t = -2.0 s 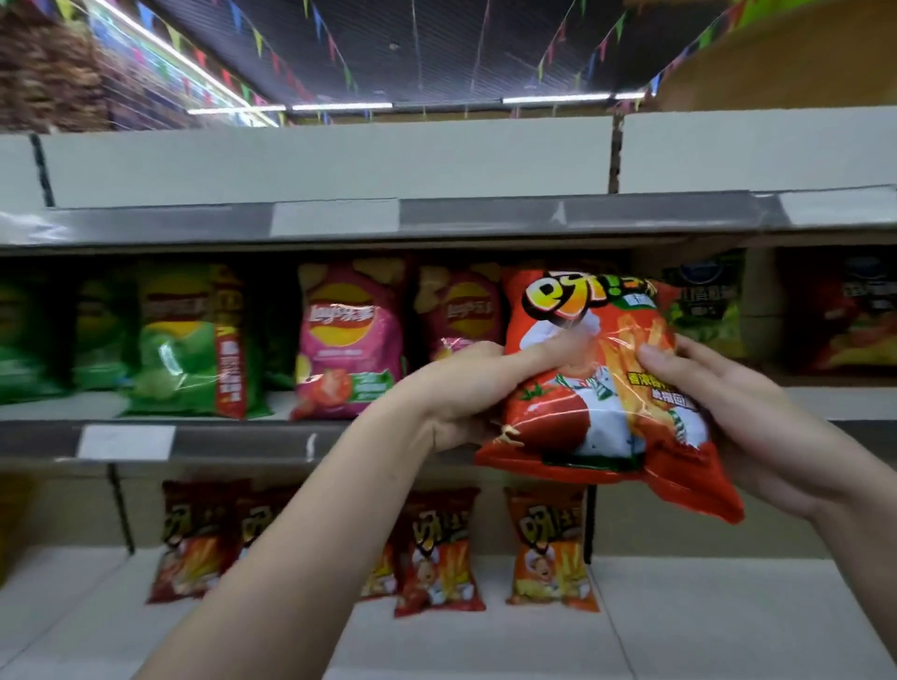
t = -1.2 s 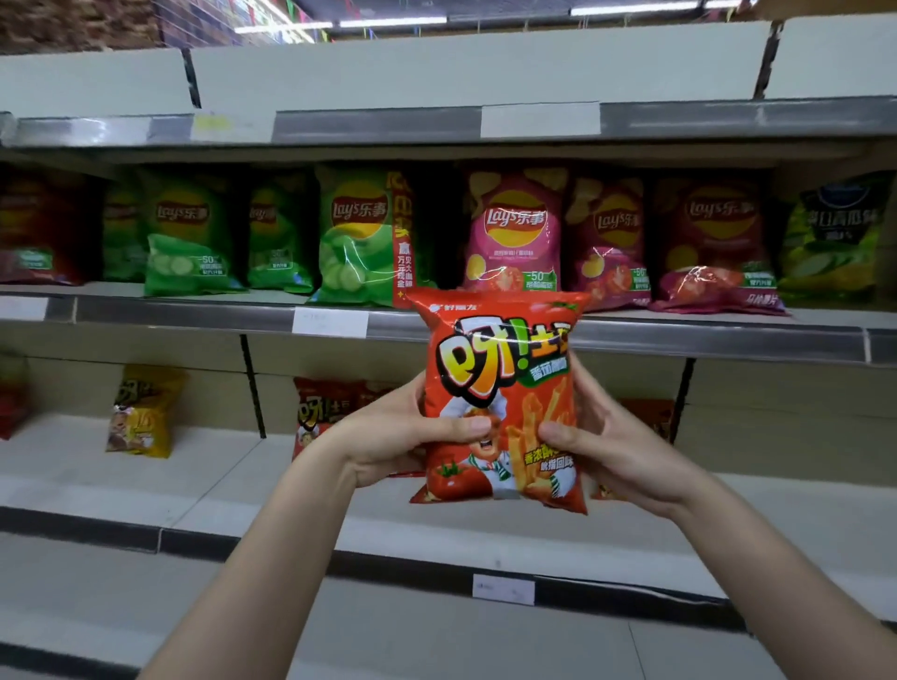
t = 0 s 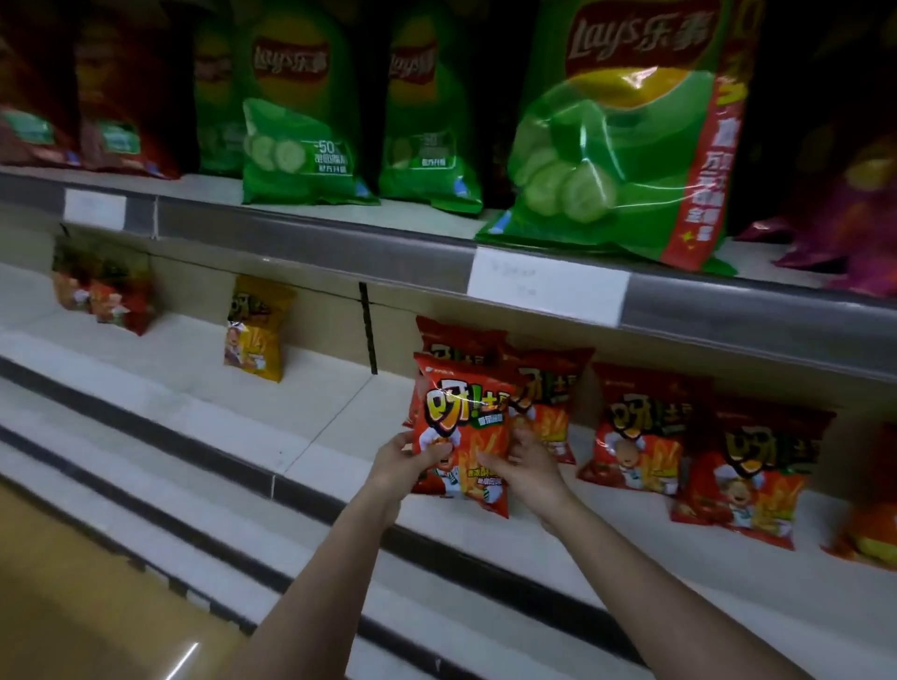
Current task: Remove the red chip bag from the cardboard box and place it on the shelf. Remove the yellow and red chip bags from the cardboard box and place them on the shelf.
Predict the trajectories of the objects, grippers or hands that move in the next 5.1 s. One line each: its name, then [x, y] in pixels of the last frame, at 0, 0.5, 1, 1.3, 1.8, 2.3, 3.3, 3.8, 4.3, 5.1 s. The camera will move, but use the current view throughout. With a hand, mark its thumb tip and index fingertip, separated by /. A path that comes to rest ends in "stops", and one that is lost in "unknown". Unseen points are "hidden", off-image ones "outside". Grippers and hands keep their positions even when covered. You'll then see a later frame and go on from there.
red chip bag: [465, 432] [427, 412] [424, 426] stops
left hand: [454, 445]/[435, 433] [421, 422]/[409, 405] [595, 411]/[607, 404] unknown
right hand: [470, 455]/[488, 431] [436, 435]/[462, 423] [608, 466]/[613, 452] unknown

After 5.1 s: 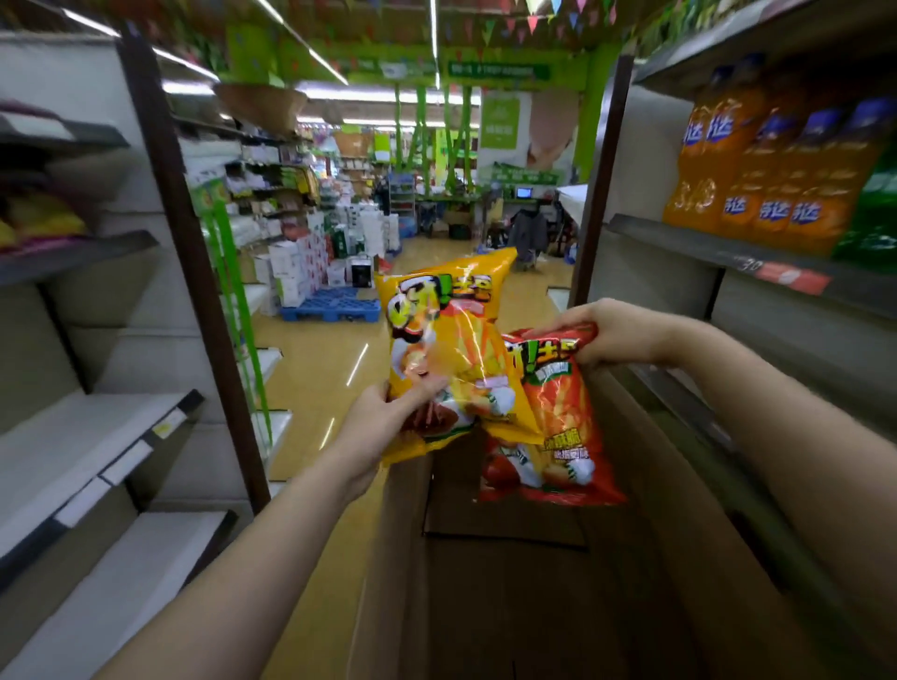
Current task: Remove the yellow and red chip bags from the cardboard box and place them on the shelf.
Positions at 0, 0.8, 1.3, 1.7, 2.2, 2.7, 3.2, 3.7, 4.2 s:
red chip bag: [551, 418] outside hidden hidden hidden hidden hidden hidden hidden
right hand: [574, 363]/[527, 335] [1, 624]/[64, 552] unknown

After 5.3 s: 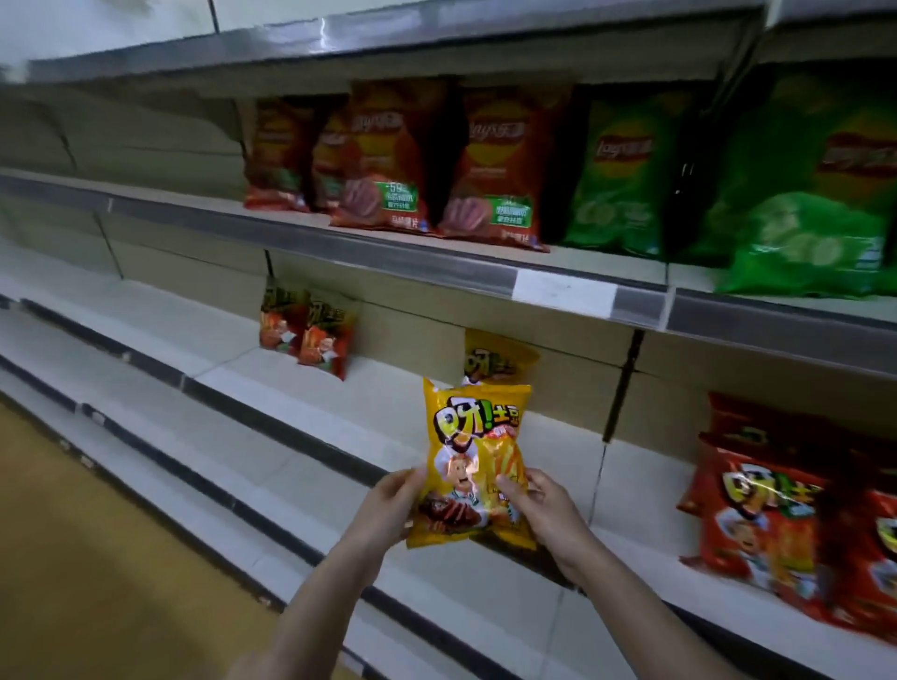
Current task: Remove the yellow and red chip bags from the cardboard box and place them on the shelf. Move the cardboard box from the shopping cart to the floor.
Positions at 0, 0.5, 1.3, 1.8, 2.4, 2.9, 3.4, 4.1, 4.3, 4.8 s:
yellow chip bag: [474, 463] [556, 398] [560, 387] hidden hidden hidden hidden hidden hidden hidden
left hand: [432, 466]/[435, 477] [469, 421]/[477, 421] [605, 398]/[617, 406] outside unknown
right hand: [494, 476]/[498, 474] [566, 426]/[568, 428] [655, 440]/[652, 431] outside unknown

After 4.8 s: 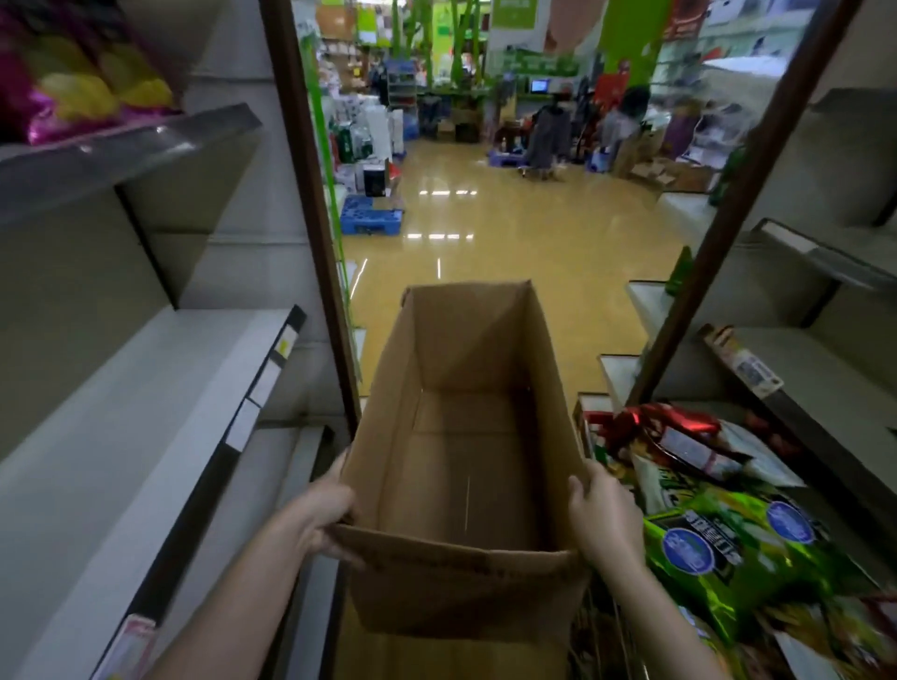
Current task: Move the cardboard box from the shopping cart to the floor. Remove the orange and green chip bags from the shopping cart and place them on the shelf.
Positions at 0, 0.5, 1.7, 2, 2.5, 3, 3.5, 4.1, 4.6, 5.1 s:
open cardboard box: [465, 456] [438, 507] [425, 447] stops
orange and white chip bag: [827, 659] [827, 659] [827, 659] [827, 659] outside [784, 560] [589, 529] [555, 558] [507, 573] outside
green cucumber chip bag: [708, 561] [708, 561] [708, 561] [708, 561] [708, 561] [708, 561] [721, 555] [715, 559] [722, 524] outside
left hand: [350, 510]/[356, 459] [371, 455]/[371, 450] [587, 447]/[603, 447] [726, 554]/[743, 561] outside outside/[806, 608] [728, 606]/[616, 564] [668, 607]/[579, 592] [666, 648]/[549, 617] unknown
right hand: [575, 474]/[586, 456] [497, 445]/[498, 442] [615, 436]/[610, 428] [845, 551]/[827, 543] outside/[885, 676] outside [770, 534]/[741, 501] [749, 581]/[676, 517] [721, 494]/[709, 483] outside

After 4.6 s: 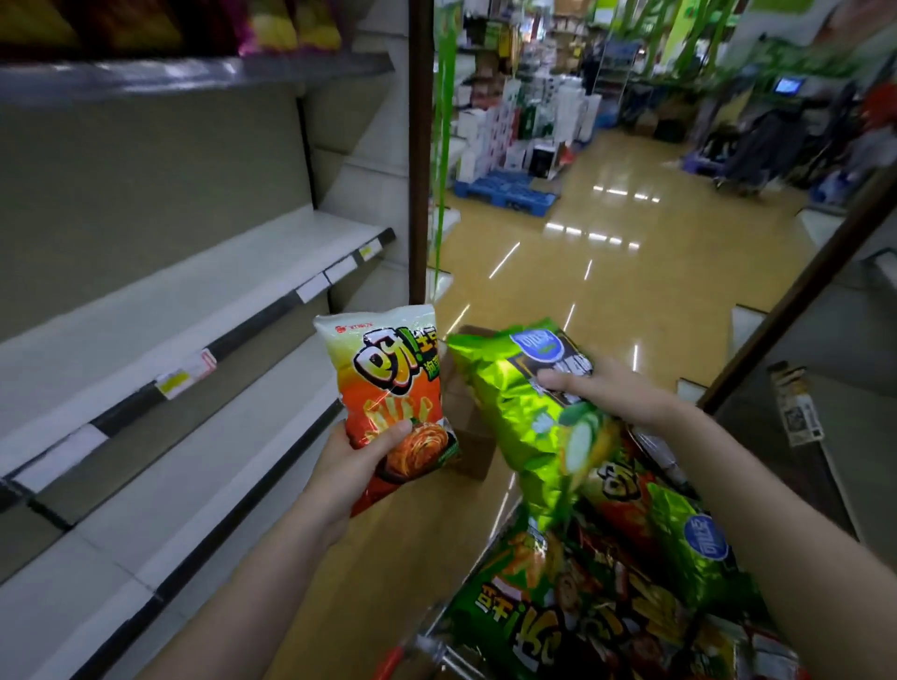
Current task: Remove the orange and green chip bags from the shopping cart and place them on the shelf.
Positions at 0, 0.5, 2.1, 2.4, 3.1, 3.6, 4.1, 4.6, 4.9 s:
orange and white chip bag: [392, 400] outside hidden hidden outside hidden hidden hidden hidden
green cucumber chip bag: [540, 414] [140, 333] hidden outside outside stops
left hand: [415, 421]/[384, 409] outside unknown
right hand: [536, 381]/[535, 374] [112, 285]/[177, 282] unknown

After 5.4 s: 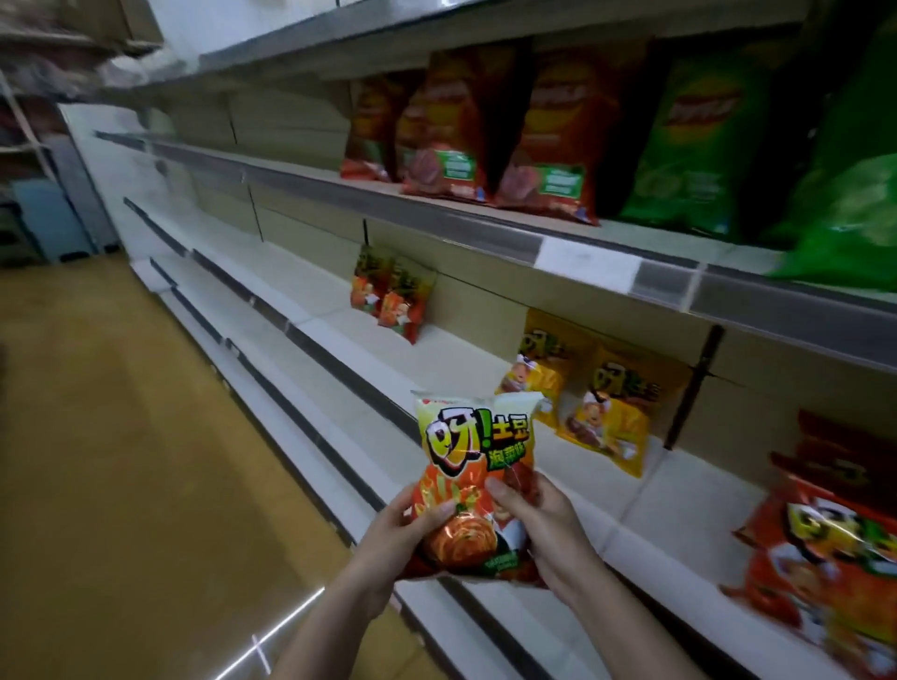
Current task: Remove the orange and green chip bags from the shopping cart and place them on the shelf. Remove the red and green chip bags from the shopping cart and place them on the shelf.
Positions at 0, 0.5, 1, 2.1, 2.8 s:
orange and white chip bag: [474, 484] [384, 359] [422, 306] [405, 296] hidden
left hand: [463, 504]/[450, 485] [384, 376]/[378, 377] [369, 325]/[375, 333] [488, 357]/[493, 369] unknown
right hand: [483, 484]/[486, 468] [403, 370]/[409, 370] [436, 318]/[449, 325] [491, 370]/[495, 374] unknown

